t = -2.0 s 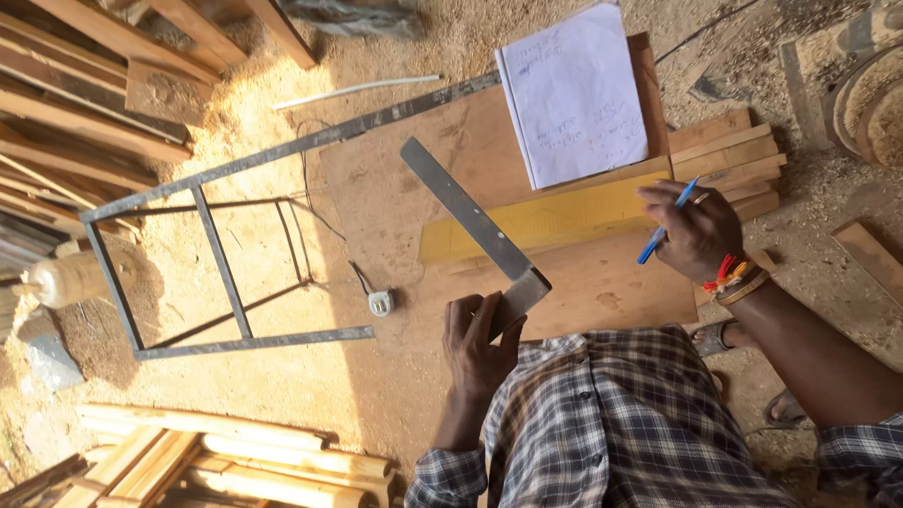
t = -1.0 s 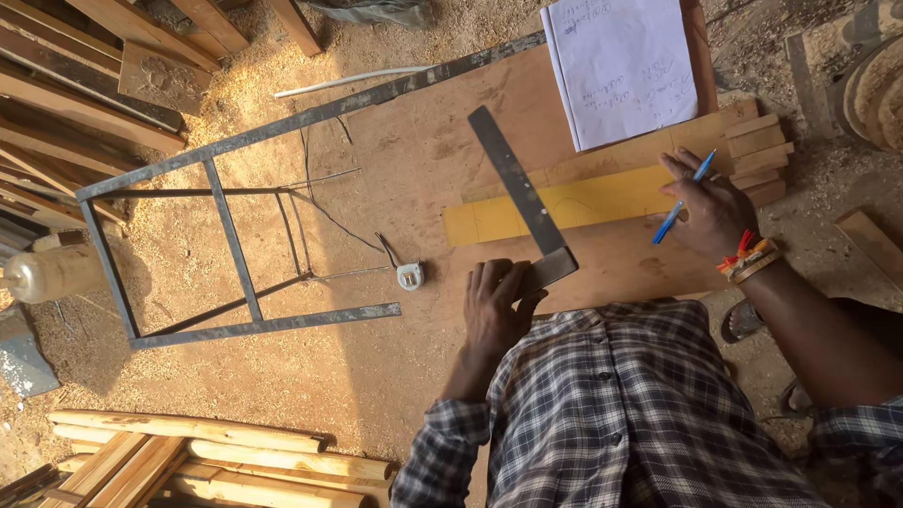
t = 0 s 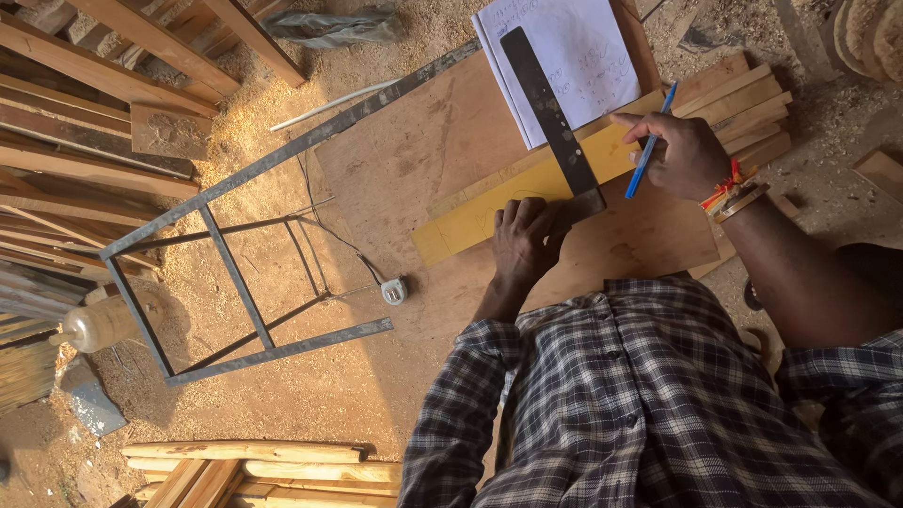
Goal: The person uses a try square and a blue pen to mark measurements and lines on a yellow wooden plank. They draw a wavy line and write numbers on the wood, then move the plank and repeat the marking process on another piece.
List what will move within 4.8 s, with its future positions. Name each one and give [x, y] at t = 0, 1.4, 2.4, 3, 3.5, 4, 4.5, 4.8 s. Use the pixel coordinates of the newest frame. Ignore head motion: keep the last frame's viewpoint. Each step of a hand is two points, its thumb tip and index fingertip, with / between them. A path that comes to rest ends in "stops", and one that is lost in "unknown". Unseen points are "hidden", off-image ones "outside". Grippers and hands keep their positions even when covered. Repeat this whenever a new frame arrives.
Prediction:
metal try square: [557, 131] [554, 134] [443, 200] [442, 198] [440, 193] stops
blue pen: [650, 141] [610, 114] [596, 273] [588, 281] [567, 270] [517, 230] [499, 257] [475, 193]
left hand: [567, 225]/[560, 203] [566, 225]/[556, 209] [463, 276]/[453, 256] [459, 273]/[451, 256] stops
right hand: [633, 153]/[634, 143] [588, 125]/[589, 131] [568, 265]/[568, 255] [561, 272]/[560, 261] [538, 262]/[540, 252] [490, 224]/[490, 215] [479, 251]/[472, 239] [465, 207]/[488, 223]

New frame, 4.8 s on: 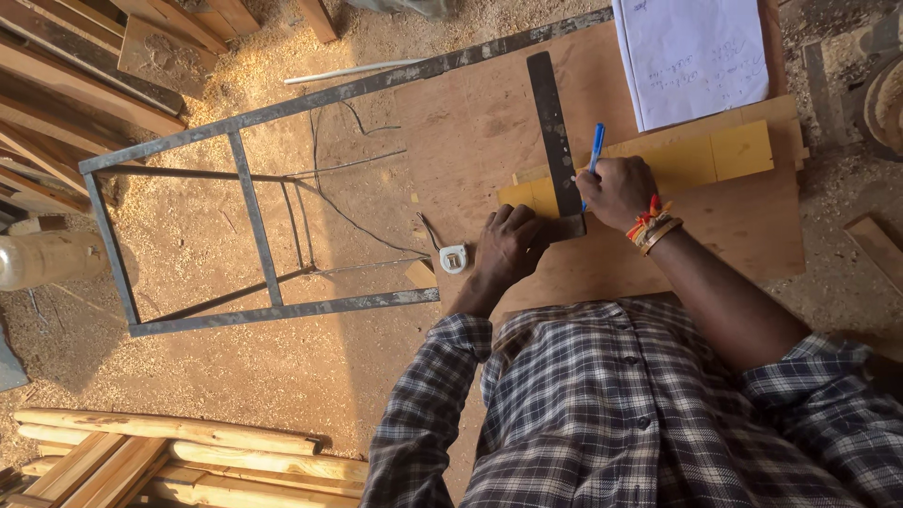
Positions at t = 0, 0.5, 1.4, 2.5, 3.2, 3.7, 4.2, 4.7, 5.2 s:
metal try square: [557, 148] [560, 148] [493, 192] [456, 155] [465, 161] stops
blue pen: [594, 158] [611, 161] [727, 193] [765, 130] [739, 135] [731, 137] [814, 138] [769, 168] [773, 172]
yellow wooden plank: [638, 169] [638, 169] [642, 174] [666, 161] [666, 168] [666, 168] [674, 171] stops
left hand: [546, 241]/[544, 223] [548, 242]/[545, 221] [537, 276]/[520, 256] [504, 205]/[488, 186] [593, 212]/[575, 159] [600, 213]/[586, 155] [624, 207]/[608, 151] [619, 207]/[608, 153] [619, 212]/[609, 157]
right hand: [580, 171]/[597, 193] [588, 163]/[589, 167] [693, 182]/[700, 166] [736, 181]/[743, 123] [723, 182]/[721, 126] [712, 180]/[710, 126] [783, 119]/[753, 131] [723, 154]/[723, 146] [726, 158]/[725, 148]

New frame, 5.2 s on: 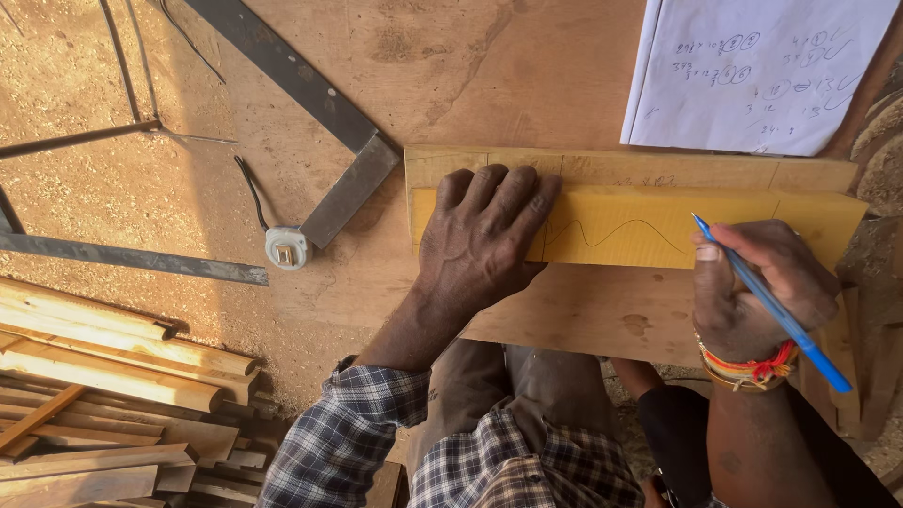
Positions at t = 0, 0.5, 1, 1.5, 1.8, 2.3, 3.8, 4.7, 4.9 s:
blue pen: [770, 302] [723, 312] [720, 307] [722, 303] [757, 316] [736, 304] [745, 303] [757, 312] [769, 316]
right hand: [716, 243]/[723, 228] [686, 247]/[682, 232] [675, 245]/[676, 233] [683, 238]/[681, 230] [698, 261]/[694, 236] [691, 234]/[691, 223] [695, 241]/[700, 224] [711, 241]/[708, 229] [725, 274]/[709, 248]

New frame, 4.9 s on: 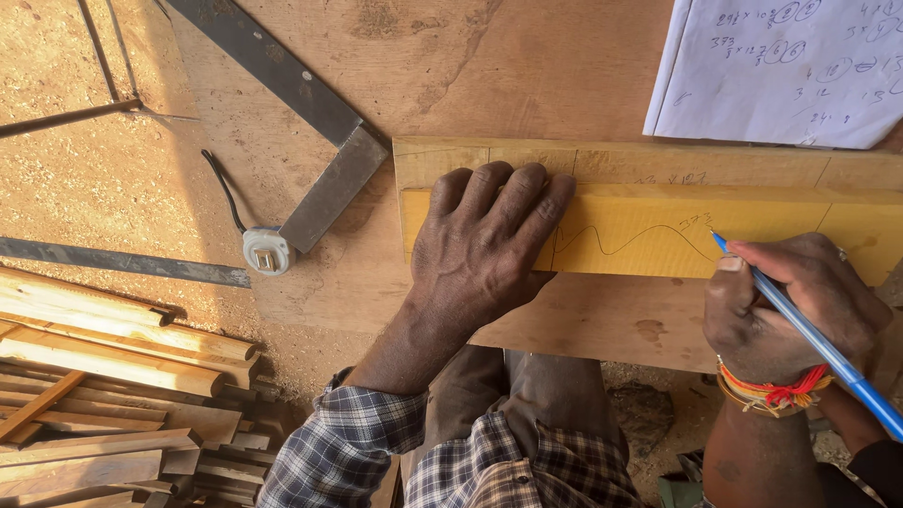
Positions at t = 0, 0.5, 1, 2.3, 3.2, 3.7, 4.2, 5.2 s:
blue pen: [807, 332] [813, 319] [813, 328] [820, 324] [817, 327] [816, 327] [830, 333] [818, 328]
right hand: [757, 281]/[740, 252] [749, 256]/[754, 241] [746, 259]/[754, 227] [752, 256]/[759, 233] [759, 248]/[767, 229] [765, 244]/[772, 226] [777, 255]/[781, 239] [771, 256]/[774, 239]

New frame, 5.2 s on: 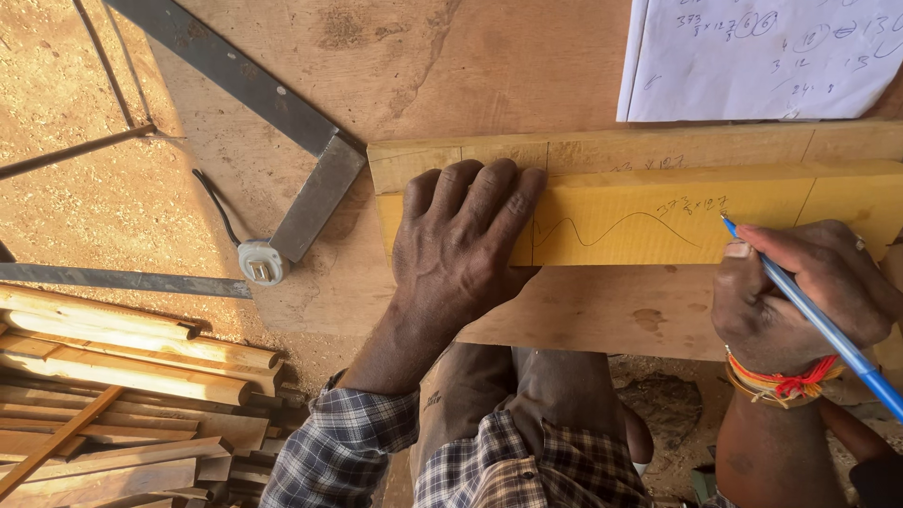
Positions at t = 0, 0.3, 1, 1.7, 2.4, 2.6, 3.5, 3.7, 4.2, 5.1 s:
metal try square: [271, 99] [271, 99] [271, 99] [271, 99] [271, 99] [271, 99] [229, 79] [177, 92] [524, 202] [303, 266]
blue pen: [815, 315] outside outside outside [769, 400] [827, 419] outside outside outside [860, 297]
yellow wooden plank: [635, 219] [650, 225] [652, 209] [689, 259] [674, 211] [635, 266] [640, 275] [640, 275] [640, 275] [620, 264]
left hand: [533, 262]/[540, 174] [519, 249]/[540, 170] [521, 222]/[536, 167] [469, 275]/[486, 225] [601, 306]/[493, 203] [555, 265]/[575, 217] [311, 209]/[275, 190] [296, 227]/[246, 210] [496, 355]/[461, 327] [344, 310]/[345, 276]
right hand: [762, 242]/[764, 224] [887, 244]/outside outside outside [735, 353]/[740, 341] [828, 369]/[800, 334] outside outside outside [815, 276]/[875, 268]

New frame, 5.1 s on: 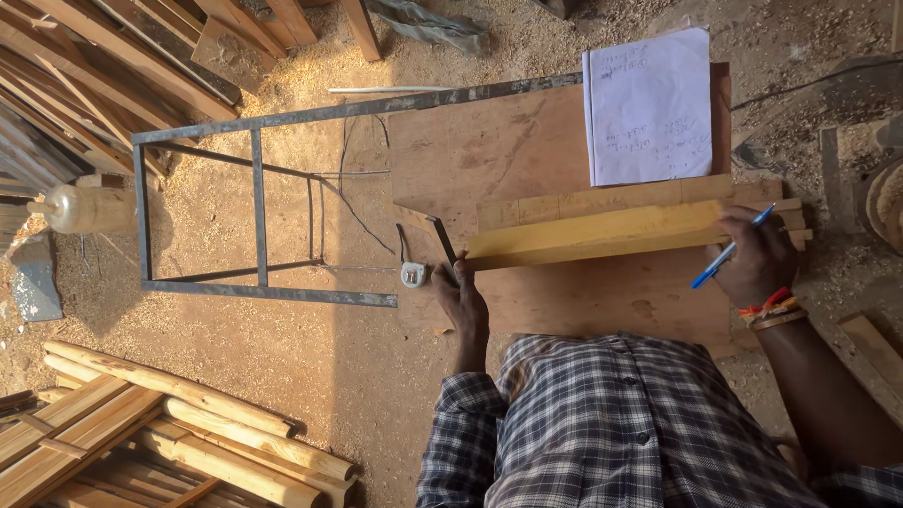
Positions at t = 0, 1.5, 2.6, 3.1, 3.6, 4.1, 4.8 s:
metal try square: [444, 240] [430, 191] [437, 213] [436, 223] [590, 163] [626, 150] [625, 145]
blue pen: [732, 247] [751, 203] [734, 245] [745, 203] stops
yellow wooden plank: [595, 234] [602, 215] [595, 244] [606, 211] [608, 204] stops
left hand: [460, 263]/[459, 257] [447, 214]/[448, 221] [460, 246]/[459, 257] [455, 250]/[458, 246] [570, 258]/[560, 229] [580, 243]/[578, 216] [579, 244]/[578, 216]
right hand: [713, 246]/[721, 224] [738, 186]/[754, 188] [723, 240]/[738, 220] [733, 213]/[734, 172] [726, 212]/[730, 174] [733, 213]/[734, 171] [726, 211]/[731, 168]

